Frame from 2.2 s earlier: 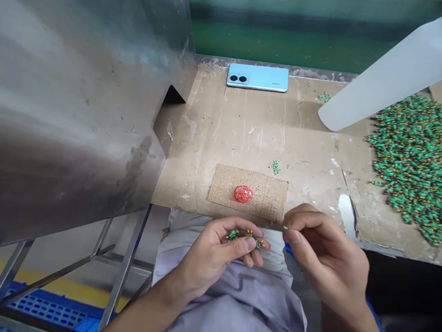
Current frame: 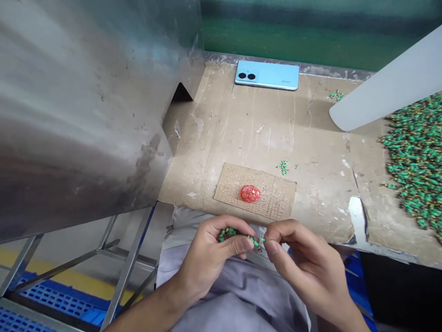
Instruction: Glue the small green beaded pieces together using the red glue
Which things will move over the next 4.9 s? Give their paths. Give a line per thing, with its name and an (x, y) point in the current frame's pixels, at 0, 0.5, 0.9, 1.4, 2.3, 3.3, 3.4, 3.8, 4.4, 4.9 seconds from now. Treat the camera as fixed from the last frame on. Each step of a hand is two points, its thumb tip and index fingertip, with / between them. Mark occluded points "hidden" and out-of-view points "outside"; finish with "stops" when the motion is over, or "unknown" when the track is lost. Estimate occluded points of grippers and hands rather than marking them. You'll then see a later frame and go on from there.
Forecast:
bunch of green and gold beaded pieces: (229, 234) (228, 236) (230, 234) (253, 237) (253, 236) (252, 236) (252, 236) (252, 235) (252, 235) (242, 238)
tiny green bead part: (262, 241) (280, 224) (292, 212) hidden hidden hidden hidden hidden hidden (293, 241)
single green and gold beaded piece: (255, 243) (255, 244) (254, 246) (275, 250) (274, 251) (274, 250) (275, 250) (275, 249) (274, 249) (274, 253)
left hand: (261, 239)/(253, 238) (260, 242)/(253, 236) (257, 236)/(253, 236) (278, 237)/(275, 214) (278, 237)/(275, 215) (280, 237)/(275, 217) (281, 237)/(276, 216) (281, 237)/(278, 216) (280, 236)/(275, 213) (275, 247)/(269, 243)
right hand: (265, 239)/(268, 250) (258, 240)/(259, 250) (296, 218)/(296, 220) (294, 223)/(291, 227) (293, 222)/(290, 224) (294, 219)/(291, 225) (295, 219)/(292, 225) (297, 221)/(292, 226) (294, 218)/(291, 224) (295, 236)/(292, 252)

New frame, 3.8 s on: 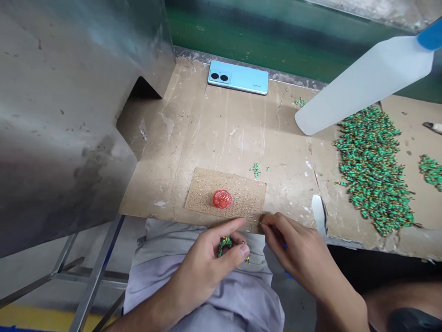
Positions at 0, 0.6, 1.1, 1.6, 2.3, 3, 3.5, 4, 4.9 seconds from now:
bunch of green and gold beaded pieces: (225, 243) (225, 244) (212, 251) (199, 264) (199, 268) (203, 273) (201, 277) (197, 279) (202, 276)
tiny green bead part: hidden hidden (261, 249) (239, 263) hidden hidden hidden hidden hidden
single green and gold beaded piece: (247, 256) (246, 256) (244, 264) (235, 267) (235, 279) (238, 287) (241, 292) stops
left hand: (251, 244)/(251, 220) (251, 243)/(249, 217) (244, 258)/(240, 253) (233, 266)/(236, 260) (234, 280)/(231, 272) (236, 289)/(235, 287) (240, 294)/(234, 293) (240, 298)/(234, 297) (240, 299)/(232, 293)
right hand: (267, 225)/(264, 229) (265, 222)/(264, 227) (263, 244)/(261, 259) (236, 258)/(242, 271) (234, 273)/(238, 284) (234, 285)/(238, 291) (233, 288)/(240, 298) (233, 291)/(236, 294) (242, 288)/(245, 303)

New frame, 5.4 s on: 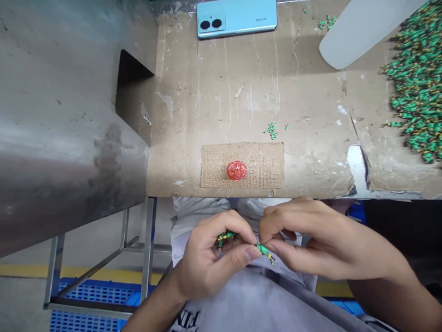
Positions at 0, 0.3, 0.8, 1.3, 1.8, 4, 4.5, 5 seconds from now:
bunch of green and gold beaded pieces: (225, 238) (224, 240) (222, 239) (220, 240) (219, 240) hidden hidden (221, 229)
single green and gold beaded piece: (264, 250) (263, 249) (258, 238) (250, 233) (253, 235) hidden (234, 241) (248, 228)
left hand: (262, 252)/(257, 250) (262, 251)/(259, 251) (262, 249)/(258, 238) (246, 239)/(254, 233) (248, 236)/(252, 239) unknown
right hand: (265, 243)/(268, 254) (266, 248)/(265, 253) (264, 242)/(256, 248) (266, 239)/(252, 236) (255, 239)/(249, 237) unknown

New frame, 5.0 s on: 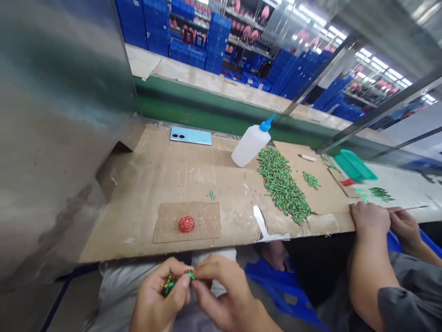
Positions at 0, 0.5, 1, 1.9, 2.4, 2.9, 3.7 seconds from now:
bunch of green and gold beaded pieces: (168, 285) (223, 285) (237, 271) (235, 266) (235, 270) (232, 268) (204, 285)
single green and gold beaded piece: (191, 275) (272, 239) (273, 236) (272, 232) (280, 233) (270, 250) (237, 268)
left hand: (198, 270)/(194, 280) (238, 265)/(245, 263) (250, 256)/(253, 250) (248, 252)/(256, 251) (248, 254)/(255, 258) (250, 254)/(256, 252) (232, 271)/(237, 264)
right hand: (196, 285)/(190, 284) (273, 245)/(271, 243) (274, 235)/(274, 243) (273, 229)/(275, 241) (281, 231)/(284, 240) (271, 255)/(272, 250) (240, 276)/(233, 268)

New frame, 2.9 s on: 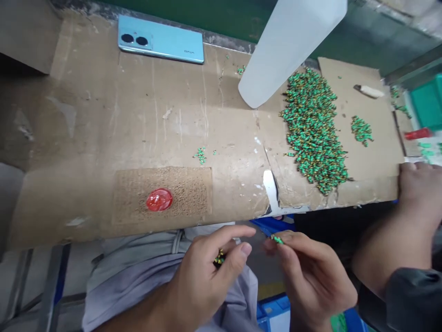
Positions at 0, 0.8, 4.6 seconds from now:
bunch of green and gold beaded pieces: (219, 259) (165, 306) hidden
single green and gold beaded piece: (277, 240) (220, 287) hidden
left hand: (247, 245)/(256, 237) (212, 289)/(220, 281) unknown
right hand: (278, 245)/(282, 243) (226, 287)/(210, 303) unknown

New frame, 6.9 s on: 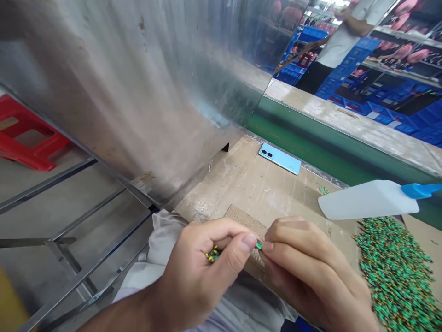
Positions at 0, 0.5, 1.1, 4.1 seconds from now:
single green and gold beaded piece: (258, 245) (258, 249) (262, 254) (256, 264)
left hand: (253, 233)/(262, 257) (252, 234)/(254, 264) (258, 269)/(259, 258) (256, 273)/(258, 264)
right hand: (273, 256)/(256, 255) (272, 253)/(255, 262) (266, 261)/(256, 275) (255, 269)/(242, 285)

